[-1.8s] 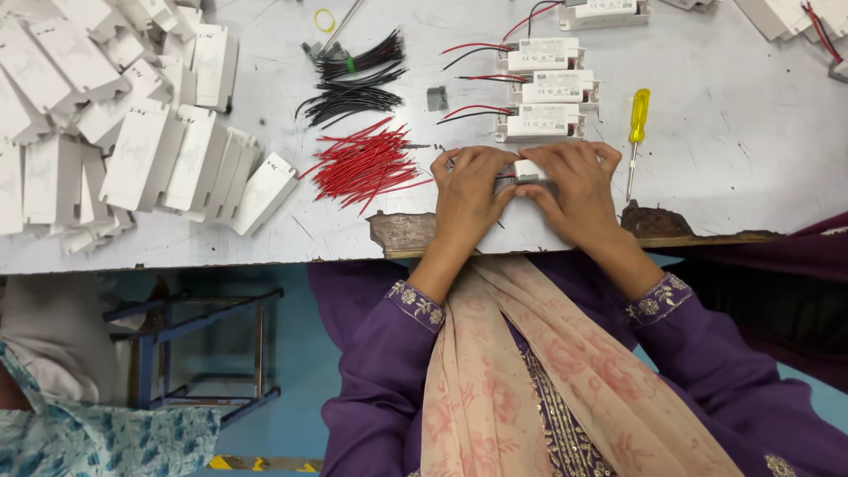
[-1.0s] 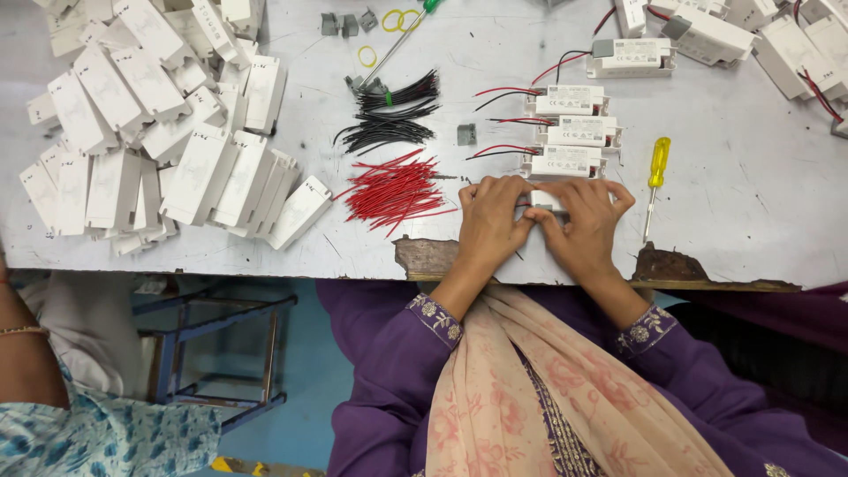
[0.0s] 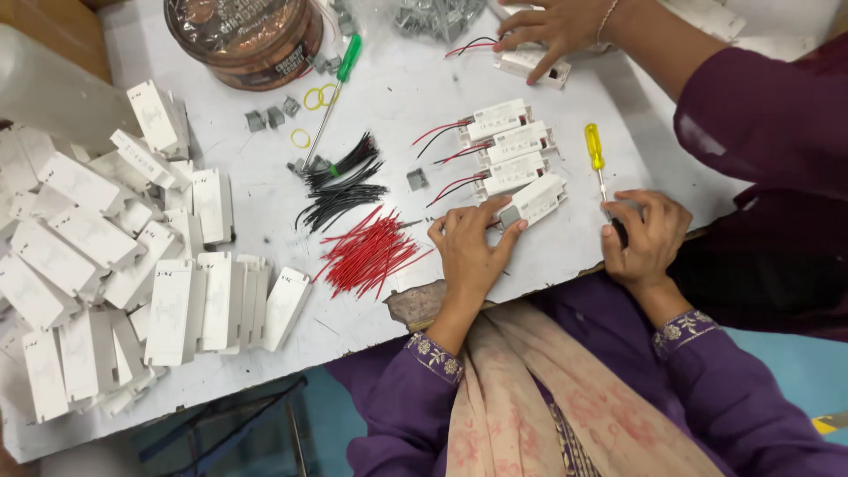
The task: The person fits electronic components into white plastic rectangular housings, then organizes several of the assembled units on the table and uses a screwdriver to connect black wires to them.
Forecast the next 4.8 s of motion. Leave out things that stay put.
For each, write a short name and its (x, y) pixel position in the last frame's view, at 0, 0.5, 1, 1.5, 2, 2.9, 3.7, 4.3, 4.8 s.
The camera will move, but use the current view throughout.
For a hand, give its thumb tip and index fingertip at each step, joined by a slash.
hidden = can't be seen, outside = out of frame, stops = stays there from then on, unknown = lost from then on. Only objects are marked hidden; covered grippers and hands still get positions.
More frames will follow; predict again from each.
white LED driver with red and black wires: (534, 201) (540, 223) (517, 210) (531, 221) (534, 209) (542, 200) (530, 230) (545, 242) (527, 202)
left hand: (524, 224)/(506, 198) (525, 237)/(505, 207) (507, 216)/(478, 194) (523, 237)/(480, 213) (534, 229)/(490, 199) (529, 224)/(496, 201) (517, 248)/(488, 229) (540, 270)/(497, 235) (534, 262)/(500, 219)
right hand: (605, 222)/(609, 205) (609, 233)/(617, 210) (610, 218)/(611, 201) (532, 291)/(534, 281) (533, 296)/(538, 289) (560, 289)/(570, 287) (536, 255)/(554, 259) (606, 285)/(614, 300) (569, 222)/(576, 198)

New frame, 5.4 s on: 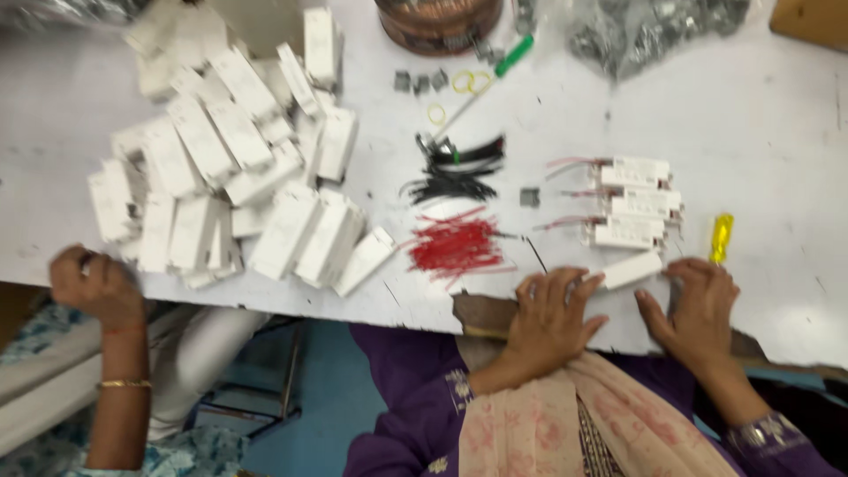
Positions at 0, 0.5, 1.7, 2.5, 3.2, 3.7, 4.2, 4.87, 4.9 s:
white LED driver with red and black wires: (627, 272) (604, 267) (606, 280) (826, 213) stops
white LED driver with red and black wires: (627, 233) (627, 233) (627, 233) (627, 233) (627, 233) (627, 233) (627, 233) (619, 253) (619, 253)
small grey plastic end cap: hidden hidden hidden hidden hidden (485, 122) (590, 280) (613, 233) (612, 235)
small grey plastic end cap: hidden hidden hidden hidden hidden (479, 142) (555, 283) hidden hidden
left hand: (603, 323)/(597, 276) (593, 288)/(588, 261) (606, 295)/(600, 266) (598, 269)/(598, 261) (453, 94)/(439, 75) (468, 91)/(495, 99) (583, 277)/(589, 267) (592, 245)/(589, 240) (587, 249)/(585, 243)
right hand: (641, 297)/(670, 271) (605, 287)/(616, 253) (603, 303)/(621, 263) (711, 216)/(735, 195) (602, 333)/(603, 327) (603, 331)/(604, 321) (595, 297)/(599, 263) (615, 242)/(614, 221) (615, 245)/(613, 225)

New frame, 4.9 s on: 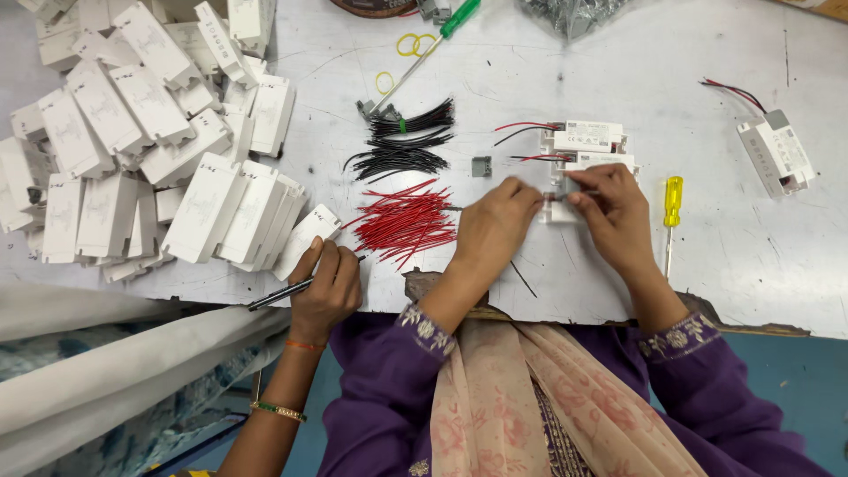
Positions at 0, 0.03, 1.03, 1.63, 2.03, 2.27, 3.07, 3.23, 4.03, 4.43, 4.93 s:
white LED driver with red and black wires: (572, 209) (572, 210) (573, 230) (577, 238) (560, 263) (562, 255) (582, 246) (587, 245) (580, 243) (581, 239) (574, 257)
small grey plastic end cap: (567, 188) (565, 191) (557, 218) (557, 230) (549, 244) (550, 261) (570, 253) (574, 253) (568, 246) (567, 245) (560, 265)
small grey plastic end cap: hidden hidden hidden hidden hidden hidden hidden hidden (541, 255) (538, 248) (519, 249)
left hand: (543, 204)/(541, 198) (538, 208)/(536, 202) (530, 230)/(529, 224) (530, 240)/(529, 235) (527, 241)/(530, 236) (529, 261)/(536, 251) (529, 248)/(535, 242) (525, 235)/(529, 223) (552, 256)/(554, 231) (551, 253)/(550, 229) (543, 262)/(536, 233)
right hand: (569, 198)/(568, 176) (568, 202)/(567, 180) (556, 237)/(553, 215) (552, 243)/(551, 224) (549, 253)/(557, 212) (549, 258)/(554, 223) (557, 262)/(562, 230) (558, 259)/(563, 228) (551, 248)/(564, 234) (549, 243)/(565, 230) (540, 261)/(553, 237)

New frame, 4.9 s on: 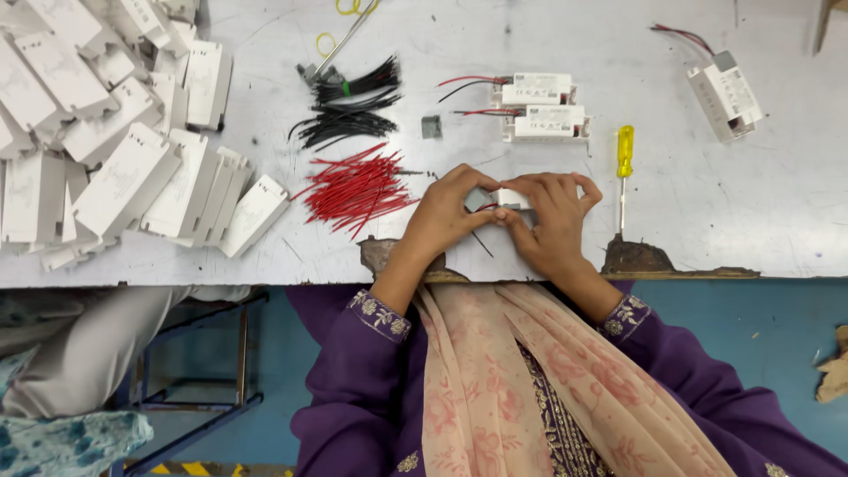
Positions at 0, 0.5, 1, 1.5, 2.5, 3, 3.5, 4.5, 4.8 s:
white LED driver with red and black wires: (525, 199) (541, 184) (740, 137) (785, 124) (643, 160) (572, 180) (580, 186) (811, 112) (811, 112)
small grey plastic end cap: (510, 207) (525, 192) (718, 133) (759, 107) (679, 149) hidden hidden (808, 90) (808, 90)
small grey plastic end cap: (477, 200) (473, 178) (477, 167) (541, 194) (504, 160) (504, 160) (504, 160) (497, 182) (532, 169)
left hand: (502, 212)/(493, 183) (461, 155)/(463, 165) (481, 180)/(483, 155) (529, 202)/(526, 202) (591, 222)/(570, 161) (567, 201)/(552, 161) (572, 201)/(565, 158) (463, 155)/(509, 150) (492, 165)/(521, 150)
right hand: (496, 209)/(508, 184) (507, 202)/(518, 170) (703, 136)/(729, 116) (544, 213)/(555, 176) (640, 173)/(650, 143) (580, 191)/(566, 166) (574, 197)/(574, 167) (574, 169)/(591, 131) (536, 183)/(539, 159)

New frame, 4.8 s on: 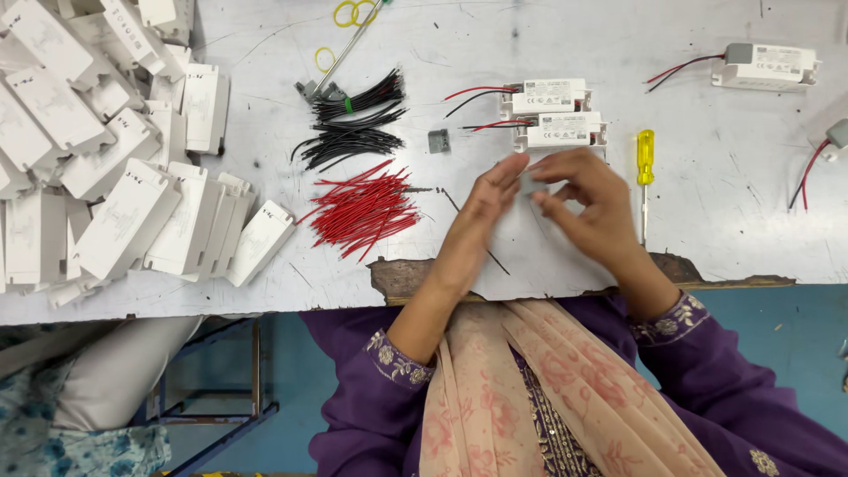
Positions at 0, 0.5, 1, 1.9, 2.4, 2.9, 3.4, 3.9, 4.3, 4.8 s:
white LED driver with red and black wires: (562, 130) (566, 131) (540, 158) (551, 206) (550, 210) (551, 208) (552, 198) (556, 193) (547, 190) (543, 194)
small grey plastic end cap: (533, 184) (576, 179) (577, 191) (545, 193) (530, 194) (531, 197) (532, 186) (537, 199) stops
left hand: (489, 187)/(520, 165) (556, 155)/(564, 125) (501, 186)/(498, 157) (505, 198)/(507, 191) (503, 202)/(506, 195) (503, 202)/(504, 195) (506, 198)/(508, 189) (509, 211)/(502, 187) (537, 211)/(525, 171) (523, 206)/(524, 178)
right hand: (538, 199)/(539, 175) (571, 197)/(592, 185) (578, 203)/(575, 191) (549, 206)/(541, 178) (536, 207)/(524, 182) (531, 208)/(526, 189) (529, 206)/(526, 179) (529, 215)/(538, 177) (522, 210)/(533, 172) (517, 199)/(538, 180)

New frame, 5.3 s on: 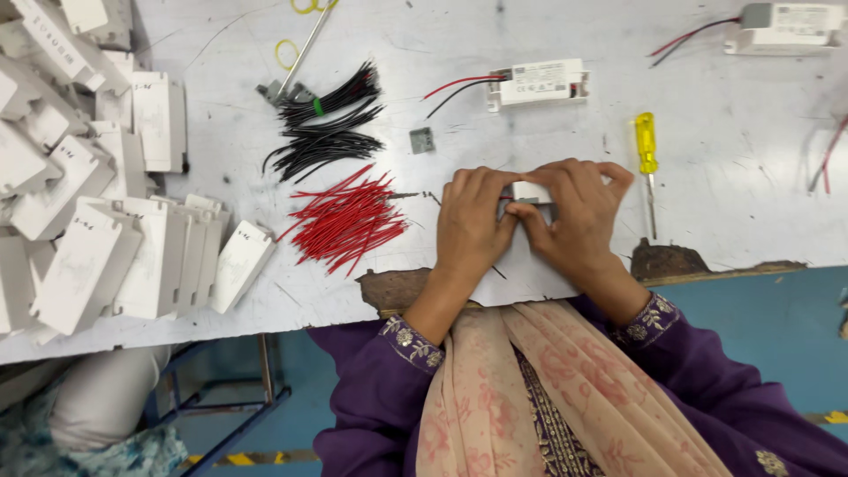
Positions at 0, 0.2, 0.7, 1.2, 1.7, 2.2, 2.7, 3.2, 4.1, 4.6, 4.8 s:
white LED driver with red and black wires: (538, 193) (541, 192) (739, 69) (749, 59) stops
white LED driver with red and black wires: (538, 83) (538, 83) (538, 83) (538, 83) (538, 83) (538, 83) (526, 89) (544, 190) stops
small grey plastic end cap: (526, 203) (527, 204) (711, 59) (721, 42) stops
small grey plastic end cap: hidden hidden hidden hidden (549, 142) (545, 194) (517, 59) (526, 190) (520, 187) stops
left hand: (514, 206)/(516, 177) (521, 207)/(514, 177) (477, 245)/(454, 211) (474, 233)/(469, 222) (477, 232)/(471, 214) (530, 199)/(528, 176) (494, 103)/(479, 87) (488, 201)/(486, 192) stops
right hand: (507, 199)/(531, 177) (511, 207)/(527, 176) (729, 64)/(727, 57) outside (559, 135)/(542, 132) (541, 211)/(541, 175) (519, 54)/(521, 28) (525, 207)/(515, 176) (516, 205)/(506, 174) (513, 206)/(515, 178) (515, 204)/(515, 177)

